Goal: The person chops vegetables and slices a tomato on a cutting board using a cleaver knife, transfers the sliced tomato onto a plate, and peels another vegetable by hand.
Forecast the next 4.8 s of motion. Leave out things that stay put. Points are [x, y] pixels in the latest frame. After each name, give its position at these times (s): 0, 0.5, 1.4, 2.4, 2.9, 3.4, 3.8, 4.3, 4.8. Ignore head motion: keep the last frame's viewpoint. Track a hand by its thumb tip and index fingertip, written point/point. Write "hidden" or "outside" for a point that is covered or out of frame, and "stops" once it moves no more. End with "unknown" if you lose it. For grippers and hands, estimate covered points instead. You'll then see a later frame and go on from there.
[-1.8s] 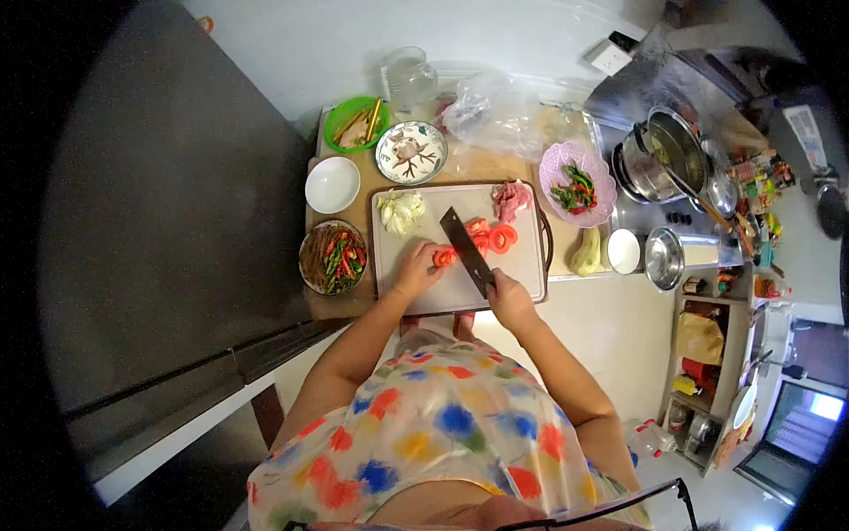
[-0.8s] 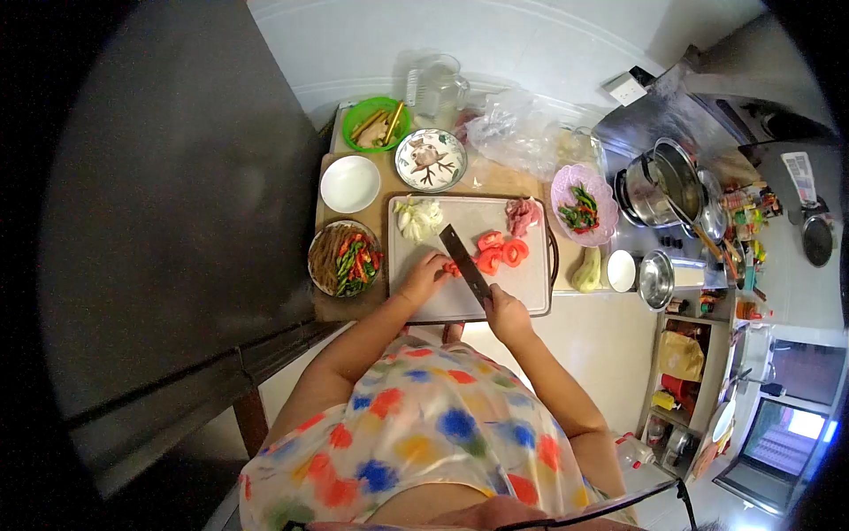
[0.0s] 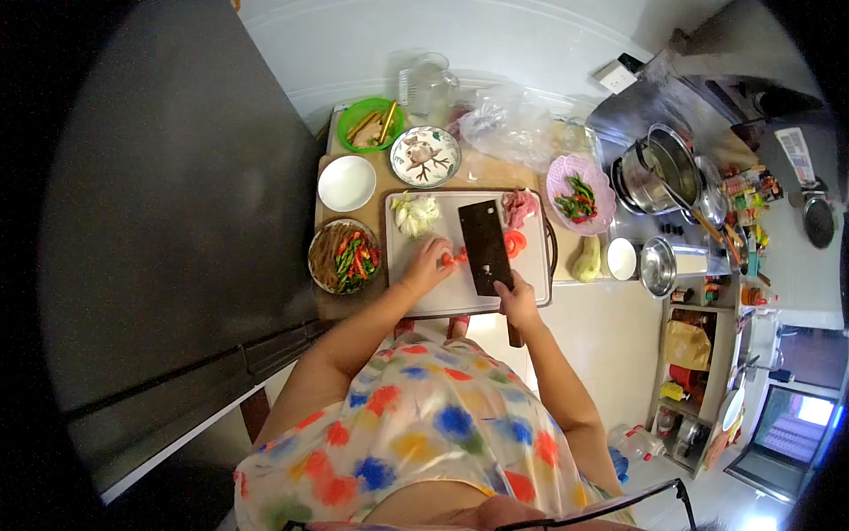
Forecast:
cleaver with wooden handle: [487, 255] [531, 261] [478, 269] [464, 250] [475, 257] [465, 256] [469, 247] [480, 273] [470, 263]
red tomato slice: [489, 251] [489, 251] [430, 256] [455, 264] [451, 262] [451, 262] [454, 274] [456, 265] [455, 265]
left hand: [454, 265]/[450, 245] [490, 270]/[492, 239] [440, 270]/[427, 241] [458, 277]/[450, 253] [450, 270]/[452, 253] [451, 268]/[448, 253] [451, 284]/[449, 263] [459, 275]/[453, 259] [459, 275]/[452, 259]
right hand: [497, 283]/[500, 278] [532, 287]/[531, 285] [492, 295]/[496, 289] [482, 284]/[487, 280] [496, 290]/[500, 286] [485, 290]/[489, 285] [483, 278]/[490, 273] [496, 306]/[504, 302] [484, 300]/[491, 296]

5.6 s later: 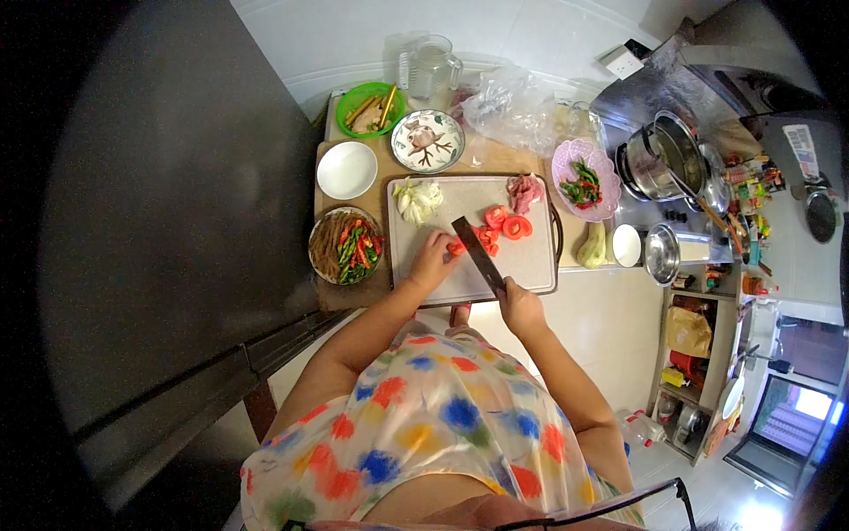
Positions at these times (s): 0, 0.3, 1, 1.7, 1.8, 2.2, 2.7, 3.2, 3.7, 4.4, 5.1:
cleaver with wooden handle: [480, 259] [477, 262] [480, 245] [554, 263] [552, 263] [534, 254] [495, 265] [500, 256] [485, 254] [485, 248] [471, 241]
red tomato slice: [456, 247] [455, 247] [453, 253] [476, 243] [476, 243] [476, 243] hidden hidden hidden hidden hidden
red tomato slice: [496, 216] [496, 216] [496, 216] [504, 219] [504, 219] [491, 210] [446, 207] [465, 245] [465, 250] stops
left hand: [456, 256]/[453, 242] [456, 255]/[453, 246] [455, 257]/[453, 249] [488, 226]/[510, 212] [489, 226]/[511, 212] [485, 224]/[498, 200] [453, 213]/[434, 197] [467, 253]/[454, 238] [473, 260]/[455, 248] [457, 258]/[456, 243] [460, 255]/[456, 246]
right hand: [499, 290]/[507, 288] [501, 296]/[504, 295] [490, 271]/[496, 266] [551, 287]/[550, 287] [549, 288]/[548, 287] [535, 282]/[534, 280] [512, 295]/[513, 292] [513, 290]/[519, 287] [504, 293]/[508, 288] [503, 282]/[511, 280] [493, 275]/[496, 271]

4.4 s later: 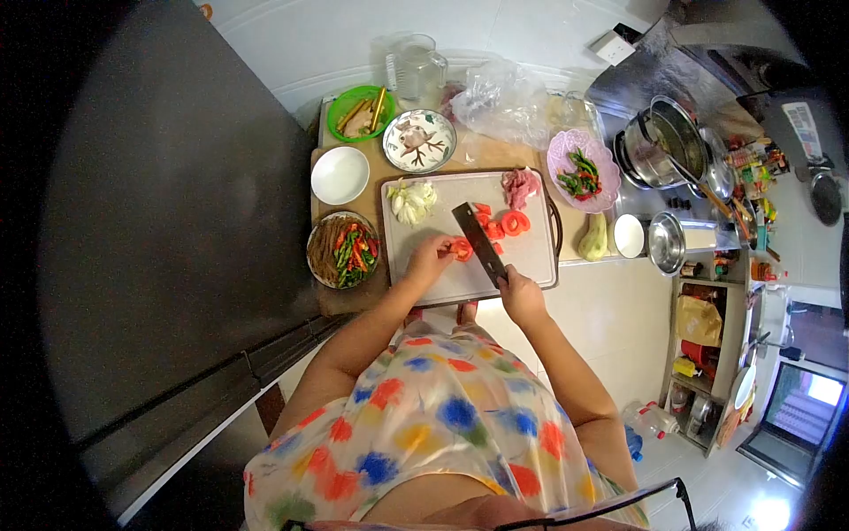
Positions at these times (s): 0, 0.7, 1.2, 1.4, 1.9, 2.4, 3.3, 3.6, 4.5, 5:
cleaver with wooden handle: [480, 246] [466, 239] [482, 242] [484, 262] [477, 257] [478, 243] [471, 262] [462, 252] [550, 260] [551, 275]
left hand: [454, 257]/[452, 242] [456, 253]/[452, 245] [460, 269]/[454, 253] [463, 267]/[458, 252] [463, 266]/[460, 251] [454, 260]/[455, 245] [453, 259]/[450, 247] [452, 259]/[448, 247] [499, 246]/[496, 214] [509, 225]/[503, 193]
right hand: [500, 280]/[508, 277] [490, 273]/[492, 269] [498, 276]/[506, 272] [503, 296]/[511, 293] [497, 295]/[502, 291] [491, 273]/[497, 269] [494, 296]/[499, 293] [486, 288]/[491, 284] [543, 285]/[544, 287] [548, 301]/[547, 302]

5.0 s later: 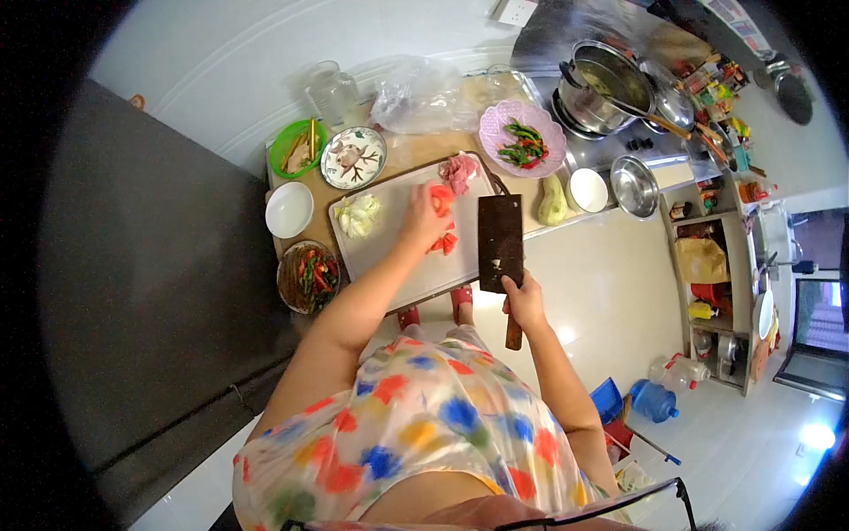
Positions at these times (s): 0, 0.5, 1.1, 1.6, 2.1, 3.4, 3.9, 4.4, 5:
cleaver with wooden handle: [501, 250] [432, 261] [430, 246] [420, 240] [418, 233] [414, 237] [418, 237] [417, 247] [408, 229]
round red tomato slice: [440, 199] [389, 251] [415, 250] [413, 248] [404, 246] [403, 249] [404, 249] [405, 249] [406, 257]
left hand: [449, 212]/[433, 183] [398, 264]/[375, 238] [426, 266]/[404, 236] [423, 261]/[404, 237] [413, 259]/[393, 231] [408, 261]/[397, 239] [405, 261]/[396, 236] [405, 260]/[394, 239] [407, 271]/[394, 249]
right hand: [505, 277]/[506, 277] [451, 286]/[457, 283] [456, 274]/[464, 268] [451, 271]/[453, 266] [444, 263]/[449, 256] [439, 267]/[444, 260] [443, 269]/[451, 262] [445, 279]/[451, 274] [433, 261]/[440, 252]

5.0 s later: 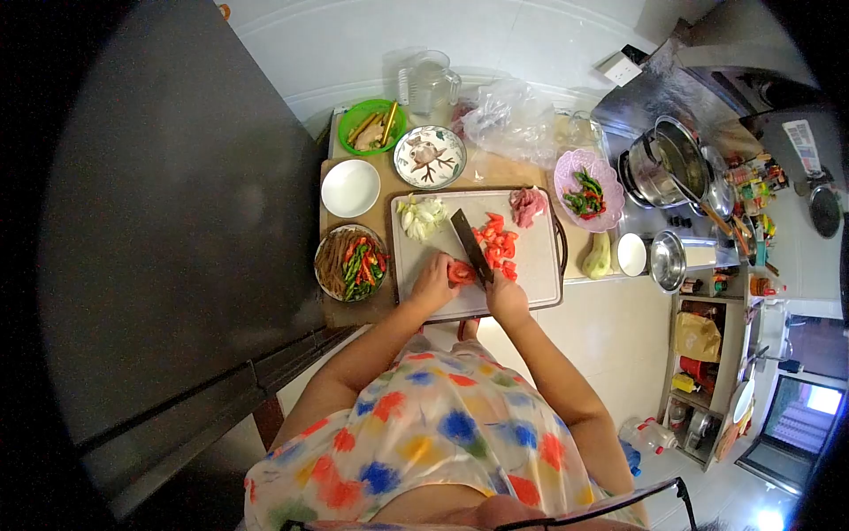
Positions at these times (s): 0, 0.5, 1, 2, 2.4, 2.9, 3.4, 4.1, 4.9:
cleaver with wooden handle: [472, 247] [483, 274] [475, 265] [480, 274] [471, 264] [478, 257] [476, 279] [466, 264] [524, 314]
left hand: [457, 286]/[451, 261] [465, 275]/[456, 257] [464, 275]/[456, 257] [457, 272]/[454, 256] [457, 271]/[454, 257] [455, 270]/[459, 258] [451, 270]/[452, 262] [450, 274]/[451, 268] [502, 283]/[514, 244]
right hand: [489, 285]/[496, 277] [500, 310]/[508, 306] [490, 304]/[498, 300] [497, 312]/[505, 308] [488, 303]/[493, 299] [488, 289]/[496, 281] [496, 314]/[504, 311] [484, 299]/[490, 292] [518, 335]/[518, 334]

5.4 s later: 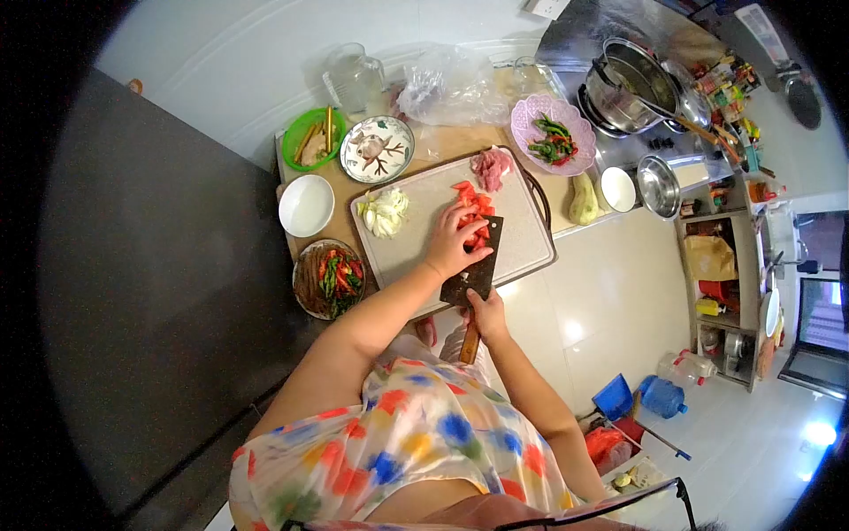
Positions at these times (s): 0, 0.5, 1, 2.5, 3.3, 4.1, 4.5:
cleaver with wooden handle: [476, 271] [469, 271] [402, 194] [528, 246] [464, 232] [397, 152] [430, 173]
large handful of tomato chunks: [476, 236] [467, 238] [390, 157] [360, 146] [360, 146] hidden hidden
small handful of tomato chunks: [474, 199] [474, 199] [474, 199] [479, 205] [459, 199] [380, 126] [380, 134]
left hand: [488, 249]/[486, 222] [478, 246]/[470, 224] [410, 163]/[394, 141] [487, 212]/[482, 186] [470, 201]/[464, 185] [387, 126]/[387, 118] [381, 123]/[380, 116]
right hand: [469, 290]/[470, 289] [466, 294]/[470, 291] [409, 212]/[411, 208] [528, 271]/[529, 271] [464, 257]/[468, 255] [404, 164]/[404, 164] [441, 192]/[440, 190]

